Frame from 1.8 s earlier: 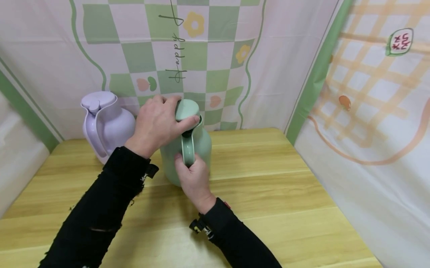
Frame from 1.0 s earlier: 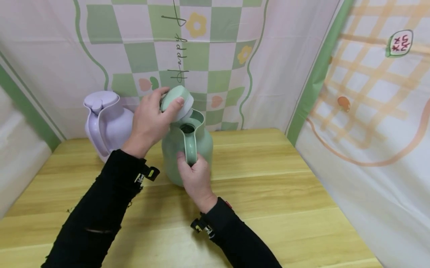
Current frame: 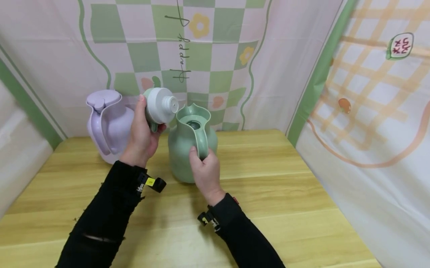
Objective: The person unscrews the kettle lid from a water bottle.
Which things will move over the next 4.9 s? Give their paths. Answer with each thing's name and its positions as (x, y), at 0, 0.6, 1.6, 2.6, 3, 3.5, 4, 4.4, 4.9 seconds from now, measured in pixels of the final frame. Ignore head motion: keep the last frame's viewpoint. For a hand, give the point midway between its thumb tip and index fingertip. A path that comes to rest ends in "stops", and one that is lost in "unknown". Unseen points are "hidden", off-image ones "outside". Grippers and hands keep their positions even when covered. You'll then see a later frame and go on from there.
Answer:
green thermos kettle: (192, 147) (199, 141) (210, 135) (216, 131) stops
green and white kettle lid: (161, 106) (158, 120) (172, 136) (181, 141) (182, 145) (185, 148) stops
left hand: (160, 95) (161, 112) (174, 131) (193, 149) (195, 154) (196, 157) (197, 158) stops
right hand: (205, 155) (212, 149) (225, 140) (232, 135) stops

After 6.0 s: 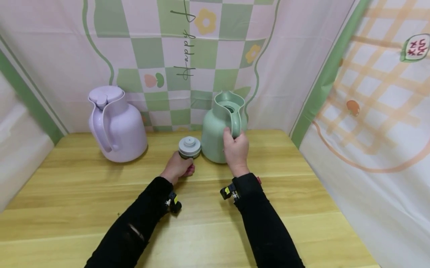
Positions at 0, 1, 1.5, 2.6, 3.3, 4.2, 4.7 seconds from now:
left hand: (201, 159) (184, 145) (175, 149) (172, 158) (173, 159) (129, 137) (91, 124)
right hand: (237, 134) (242, 135) (214, 150) (196, 162) unknown

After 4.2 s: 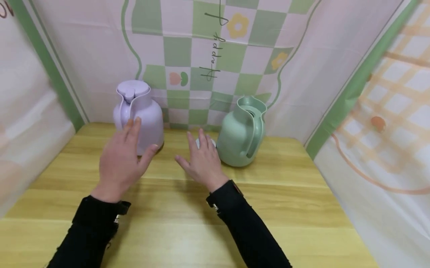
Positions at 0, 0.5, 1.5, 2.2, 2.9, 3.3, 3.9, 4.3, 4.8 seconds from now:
left hand: (157, 133) (120, 117) (114, 117) (124, 117) (124, 117) (125, 119) (120, 118) (124, 116) (128, 118)
right hand: (191, 144) (180, 131) (171, 123) (164, 122) unknown

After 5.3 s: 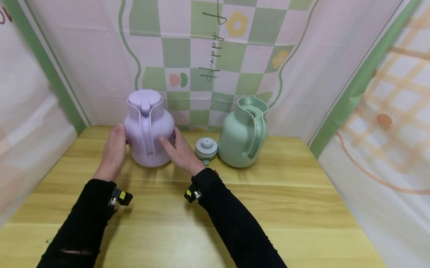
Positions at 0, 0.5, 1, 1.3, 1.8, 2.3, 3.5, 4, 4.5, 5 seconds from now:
purple thermos kettle: (149, 130) (154, 135) (158, 140) (161, 143) (162, 145) (162, 145) (168, 151) (174, 155) (179, 158) (185, 160)
left hand: (132, 127) (137, 130) (140, 132) (141, 136) (141, 134) (146, 129) (153, 134) (159, 140) (164, 142) (169, 143)
right hand: (174, 129) (180, 135) (186, 141) (191, 145) (196, 144) (200, 131) (202, 137) (209, 142) (214, 144) (219, 146)

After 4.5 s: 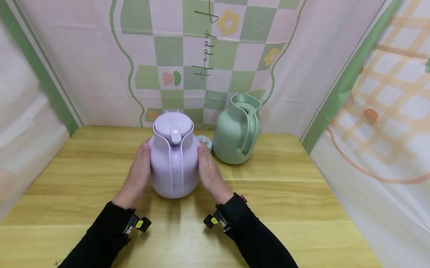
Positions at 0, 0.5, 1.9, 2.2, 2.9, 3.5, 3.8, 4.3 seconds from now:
purple thermos kettle: (174, 156) (179, 158) (191, 157) stops
left hand: (158, 140) (164, 141) (177, 140) stops
right hand: (208, 141) (213, 143) (224, 145) (225, 145) (232, 145) (209, 166) (199, 172) (191, 175)

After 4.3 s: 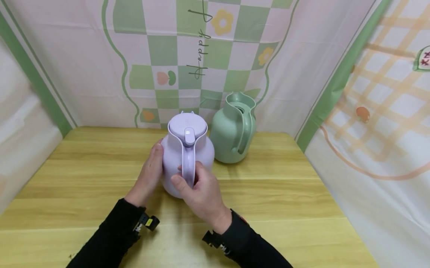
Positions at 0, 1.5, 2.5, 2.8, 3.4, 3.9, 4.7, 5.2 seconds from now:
left hand: (172, 141) (167, 134) (201, 128) (203, 133) stops

